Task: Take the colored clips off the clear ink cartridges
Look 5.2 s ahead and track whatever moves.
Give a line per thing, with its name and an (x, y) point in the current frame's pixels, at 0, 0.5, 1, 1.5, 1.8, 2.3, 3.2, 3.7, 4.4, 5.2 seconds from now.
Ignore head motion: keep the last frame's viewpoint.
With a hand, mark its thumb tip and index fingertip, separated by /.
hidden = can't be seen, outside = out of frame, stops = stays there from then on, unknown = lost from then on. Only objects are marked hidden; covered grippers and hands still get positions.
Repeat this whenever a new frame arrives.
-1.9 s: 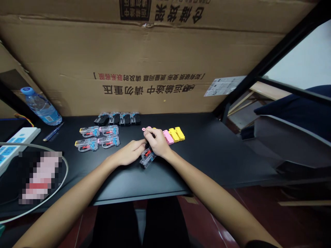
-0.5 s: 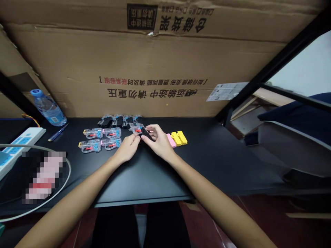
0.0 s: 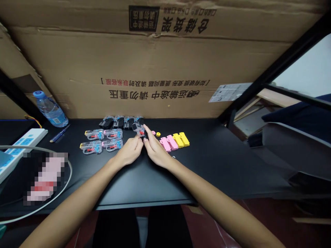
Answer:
clear cartridge with red and blue insides: (140, 131) (144, 127) (158, 115) (159, 115) (158, 116) (158, 116) (144, 133) (144, 135) (145, 138) (140, 136)
black clip: (145, 136) (149, 132) (164, 124) (165, 124) (165, 124) (164, 124) (153, 135) (153, 137) (153, 141) (148, 140)
right hand: (144, 138)/(142, 124) (148, 132)/(147, 118) (162, 125)/(163, 111) (162, 125)/(164, 111) (161, 125)/(164, 110) (162, 125)/(162, 111) (152, 129)/(153, 134) (151, 130)/(156, 135) (152, 132)/(155, 138) (144, 141)/(147, 142)

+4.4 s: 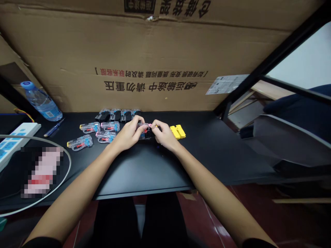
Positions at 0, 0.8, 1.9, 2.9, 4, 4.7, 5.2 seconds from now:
clear cartridge with red and blue insides: (142, 130) (137, 129) (129, 120) (130, 122) (129, 124) (128, 131) (127, 127)
black clip: (150, 133) (146, 132) (145, 132) (152, 140) hidden hidden hidden
left hand: (146, 125)/(144, 125) (140, 120)/(140, 117) (127, 110)/(126, 116) (129, 111)/(126, 117) (130, 127)/(130, 122) (126, 133)/(129, 131) (122, 125)/(127, 126)
right hand: (149, 125)/(153, 130) (141, 133)/(144, 134) (141, 135)/(143, 133) (146, 146)/(142, 136) (150, 128)/(147, 129) stops

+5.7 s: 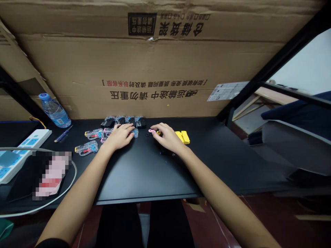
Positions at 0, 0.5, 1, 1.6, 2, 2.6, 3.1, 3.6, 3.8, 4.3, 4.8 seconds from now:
clear cartridge with red and blue insides: (140, 120) (139, 121) (143, 117) (138, 129) (151, 143) (153, 145) (151, 146) (148, 147) (150, 147) (157, 121) (146, 116)
black clip: (142, 124) (143, 124) (151, 117) (149, 127) (156, 131) (157, 134) (154, 136) (154, 132) (153, 133) (165, 122) (151, 126)
left hand: (134, 133)/(137, 129) (133, 132)/(136, 130) (136, 125)/(137, 120) (141, 127)/(143, 125) (150, 133)/(154, 133) (153, 136)/(156, 133) (152, 137)/(155, 140) (150, 136)/(154, 137) (151, 136)/(152, 134) (146, 130)/(143, 129) (149, 131)/(149, 135)
right hand: (153, 132)/(149, 130) (143, 127)/(138, 119) (151, 121)/(146, 112) (147, 130)/(146, 124) (153, 122)/(156, 129) (158, 122)/(157, 130) (153, 125)/(153, 132) (151, 125)/(151, 131) (156, 124)/(152, 130) (168, 111)/(163, 122) (150, 124)/(148, 121)

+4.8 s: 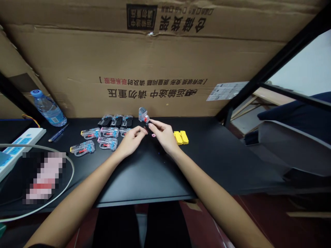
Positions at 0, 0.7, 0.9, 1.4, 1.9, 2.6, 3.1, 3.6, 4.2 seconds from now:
clear cartridge with red and blue insides: (144, 116) (139, 122) (138, 122) (140, 124) (139, 119) (156, 109) (155, 109) (152, 111) (151, 111)
black clip: (149, 126) (145, 129) (143, 130) (144, 129) (144, 128) (161, 119) (161, 119) (159, 118) (158, 118)

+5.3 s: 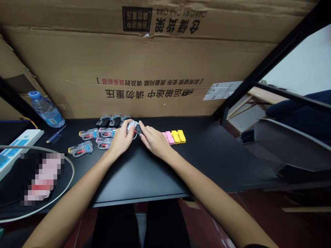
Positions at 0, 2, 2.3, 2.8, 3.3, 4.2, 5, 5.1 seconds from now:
clear cartridge with red and blue insides: (132, 128) (122, 122) (130, 140) (130, 148) (125, 144) stops
black clip: (139, 129) (147, 132) (150, 135) (149, 143) (150, 141) hidden hidden hidden
clear cartridge with black clip: (125, 119) (125, 119) (125, 119) (125, 119) (125, 119) (125, 120) (132, 123) (132, 126)
left hand: (134, 125)/(135, 122) (123, 118)/(125, 116) (136, 137)/(128, 142) (137, 146)/(129, 145) (141, 151)/(142, 136) (133, 134)/(132, 127) (133, 133)/(135, 129) (130, 131)/(132, 127)
right hand: (140, 135)/(137, 121) (147, 134)/(143, 119) (150, 137)/(144, 133) (144, 149)/(145, 144) (145, 145)/(145, 142) (146, 133)/(149, 138) (138, 134)/(134, 129) (139, 134)/(134, 131)

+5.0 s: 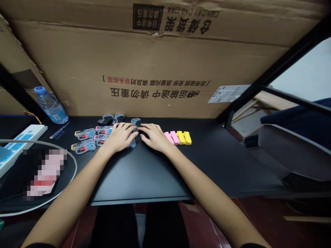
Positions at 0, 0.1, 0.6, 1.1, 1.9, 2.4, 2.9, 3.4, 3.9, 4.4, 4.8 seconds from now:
clear cartridge with black clip: (136, 123) (136, 126) (137, 133) (137, 131) (145, 132) (145, 135) (147, 145) (143, 149) (153, 146) (152, 151) (154, 157)
left hand: (137, 133)/(138, 128) (133, 131)/(135, 126) (141, 143)/(139, 124) (140, 141)/(140, 122) (142, 145)/(143, 122) (138, 126)/(145, 132) (148, 139)/(148, 144) (146, 139)/(141, 146) (146, 139)/(149, 140) (150, 146)/(147, 151) (151, 149)/(151, 153)
right hand: (141, 134)/(137, 129) (142, 134)/(137, 131) (145, 139)/(144, 143) (147, 139)/(147, 137) (154, 136)/(149, 118) (152, 126)/(152, 129) (149, 128)/(152, 134) (145, 131)/(148, 137) (153, 129)/(155, 135) (151, 133)/(154, 139) (151, 136)/(155, 143)

